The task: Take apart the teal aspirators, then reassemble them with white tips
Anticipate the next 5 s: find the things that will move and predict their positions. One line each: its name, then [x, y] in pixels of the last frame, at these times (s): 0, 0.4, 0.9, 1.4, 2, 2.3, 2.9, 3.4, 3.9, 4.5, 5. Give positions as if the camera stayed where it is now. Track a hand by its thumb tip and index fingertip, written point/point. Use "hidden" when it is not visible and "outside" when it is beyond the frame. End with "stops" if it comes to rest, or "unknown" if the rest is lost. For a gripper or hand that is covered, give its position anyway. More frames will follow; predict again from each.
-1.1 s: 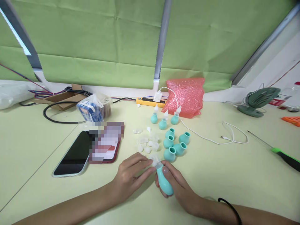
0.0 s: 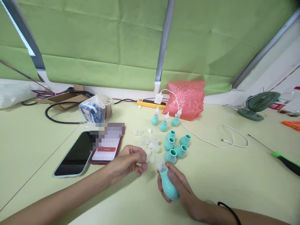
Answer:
teal aspirator bulb: [169, 186] [167, 191] [167, 195] [181, 181] [204, 160] [199, 121] [181, 133] stops
teal aspirator bulb: [175, 121] [175, 121] [175, 121] [175, 121] [175, 121] [175, 121] [175, 121] [176, 121] [202, 118] [166, 191] [171, 195]
clear plastic connector: [161, 166] [157, 168] [155, 191] [152, 210] hidden hidden hidden hidden hidden hidden hidden
clear plastic connector: [178, 116] [178, 116] [178, 116] [178, 116] [178, 116] [178, 116] [178, 116] [179, 115] [211, 108] [158, 187] [158, 189]
white cone tip: [180, 112] [180, 112] [180, 112] [180, 112] [180, 112] [180, 112] [180, 112] [181, 111] [173, 130] [149, 183] [147, 157]
left hand: [147, 161]/[146, 165] [143, 146]/[148, 147] [165, 192]/[155, 192] [161, 187]/[144, 208] [133, 139]/[137, 136] [138, 138]/[143, 132] [147, 150]/[153, 139] [160, 186]/[164, 183] [160, 164]/[160, 165] [162, 179]/[145, 194] [151, 159]/[149, 156]
right hand: [167, 170]/[162, 179] [166, 175]/[161, 186] [155, 205]/[154, 198] outside [197, 163]/[190, 151] [197, 118]/[196, 115] [181, 121]/[180, 119] [177, 118]/[174, 113] [209, 108]/[205, 99] [165, 201]/[149, 199] [165, 203]/[150, 199]

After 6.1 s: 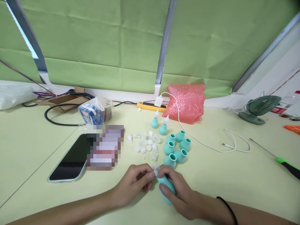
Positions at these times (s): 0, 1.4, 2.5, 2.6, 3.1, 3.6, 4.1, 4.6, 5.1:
teal aspirator bulb: [166, 188] [166, 185] [170, 197] [169, 199] [165, 201] [161, 206] [164, 217] [163, 215] [156, 215]
clear plastic connector: [157, 172] [158, 171] [161, 180] [159, 182] [152, 186] [145, 196] [141, 162] [135, 165] [130, 168]
left hand: [155, 173]/[154, 185] [154, 179]/[155, 175] [142, 151]/[143, 154] [141, 149]/[143, 151] [150, 167]/[148, 168] [158, 192]/[140, 204] [149, 163]/[140, 164] [137, 146]/[144, 137] [123, 197]/[138, 175]
right hand: [163, 186]/[158, 179] [161, 182]/[162, 180] [167, 199]/[168, 196] [166, 198]/[166, 196] [160, 203]/[159, 194] [154, 211]/[156, 211] outside/[156, 217] [157, 224]/[156, 214] outside/[148, 212]

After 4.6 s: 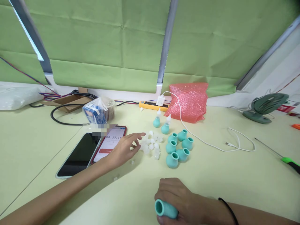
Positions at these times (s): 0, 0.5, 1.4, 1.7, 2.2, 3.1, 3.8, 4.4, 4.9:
teal aspirator bulb: [166, 209] [159, 209] [191, 145] [179, 120] [178, 128] stops
teal aspirator bulb: [165, 128] [165, 128] [165, 128] [165, 128] [165, 128] [164, 191] [164, 190] [166, 185] [164, 186]
clear plastic connector: [168, 121] [168, 121] [168, 121] [168, 121] [168, 121] [153, 185] [153, 175] [157, 167] [157, 167]
white cone tip: [169, 117] [169, 117] [169, 117] [169, 117] [169, 117] [142, 181] hidden hidden hidden
left hand: [140, 144]/[146, 135] [127, 192]/[141, 172] [151, 175]/[149, 173] [146, 172]/[146, 173] [145, 172]/[145, 173] [153, 182]/[142, 191] [147, 152]/[150, 142] [153, 170]/[160, 163] [151, 171]/[155, 174]
right hand: [160, 218]/[159, 209] outside/[151, 207] [187, 147]/[186, 138] [178, 119]/[178, 118] [172, 121]/[171, 115] [154, 193]/[148, 188] [155, 183]/[153, 183] [160, 170]/[153, 171] [160, 173]/[154, 161]

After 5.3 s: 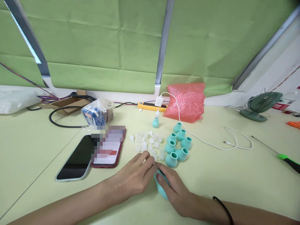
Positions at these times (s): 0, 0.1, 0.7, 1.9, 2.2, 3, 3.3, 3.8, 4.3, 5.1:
teal aspirator bulb: [162, 186] [163, 186] [164, 186] [164, 219] [161, 210] [170, 131] stops
teal aspirator bulb: [156, 122] [156, 122] [156, 122] [156, 122] [156, 122] [156, 122] [154, 123] [166, 133] [166, 190] [164, 186]
clear plastic connector: [155, 167] [154, 168] [150, 172] [149, 192] [148, 197] hidden hidden hidden hidden hidden
clear plastic connector: [157, 116] [157, 116] [157, 116] [157, 116] [157, 116] [157, 116] [156, 116] [178, 125] [155, 184] [152, 182]
white cone tip: [157, 112] [157, 112] [157, 112] [157, 112] [157, 112] [157, 112] [157, 112] [189, 120] [147, 183] [141, 153]
left hand: [149, 170]/[153, 169] [151, 170]/[153, 167] [145, 153]/[147, 157] [157, 210]/[145, 221] [152, 179]/[144, 198] [142, 162]/[143, 165] [144, 164]/[143, 165] [145, 167]/[146, 166] [154, 166]/[142, 185] [147, 147]/[143, 152]
right hand: [157, 174]/[149, 163] [157, 174]/[149, 164] [156, 179]/[150, 175] [154, 224]/[157, 218] [160, 213]/[157, 206] [164, 126]/[166, 124] [152, 121]/[156, 118] [168, 128]/[166, 121] [156, 191]/[153, 189] [153, 189]/[155, 190]

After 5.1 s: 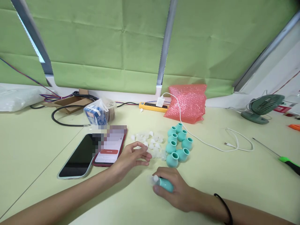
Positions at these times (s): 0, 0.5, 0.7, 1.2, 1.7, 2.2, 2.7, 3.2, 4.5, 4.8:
teal aspirator bulb: [166, 184] [164, 178] [163, 177] [164, 176] [164, 175] [165, 175] [165, 182] [166, 190] [207, 127] [197, 138]
clear plastic connector: [154, 180] [153, 169] [153, 167] [154, 167] [155, 167] [155, 167] [152, 172] hidden [164, 165] [161, 164]
left hand: [149, 146]/[145, 150] [153, 170]/[160, 164] [153, 171]/[158, 166] [151, 169]/[154, 170] [150, 166]/[151, 169] [150, 174]/[157, 173] [149, 156]/[152, 153] [162, 191]/[151, 186] [154, 177]/[164, 166] [155, 180]/[165, 171]
right hand: [155, 187]/[157, 188] [154, 176]/[154, 177] [155, 177]/[153, 179] [159, 175]/[154, 173] [160, 176]/[153, 168] [160, 176]/[154, 168] [161, 184]/[154, 172] [157, 194]/[157, 188] [202, 123]/[205, 124] [196, 135]/[197, 133]

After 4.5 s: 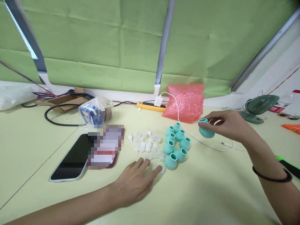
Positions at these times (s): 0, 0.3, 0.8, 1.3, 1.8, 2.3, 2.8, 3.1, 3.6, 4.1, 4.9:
teal aspirator bulb: [206, 128] [195, 138] [190, 137] stops
left hand: [150, 180]/[161, 168] [152, 184]/[162, 173] [150, 181]/[157, 163] [143, 175]/[154, 166] [142, 168]/[153, 154] [143, 170]/[153, 151] [148, 173]/[151, 152] [149, 180]/[157, 157] [146, 173]/[156, 154] [145, 173]/[150, 150] [144, 166]/[143, 166]
right hand: [200, 124]/[203, 125] [193, 135]/[195, 133] [191, 135]/[192, 129] [156, 186]/[144, 170] [153, 183]/[145, 165] [152, 188]/[143, 172] [150, 188]/[146, 168] [150, 189]/[144, 169] [153, 188]/[147, 166] [151, 188]/[145, 167] [157, 192]/[149, 178]

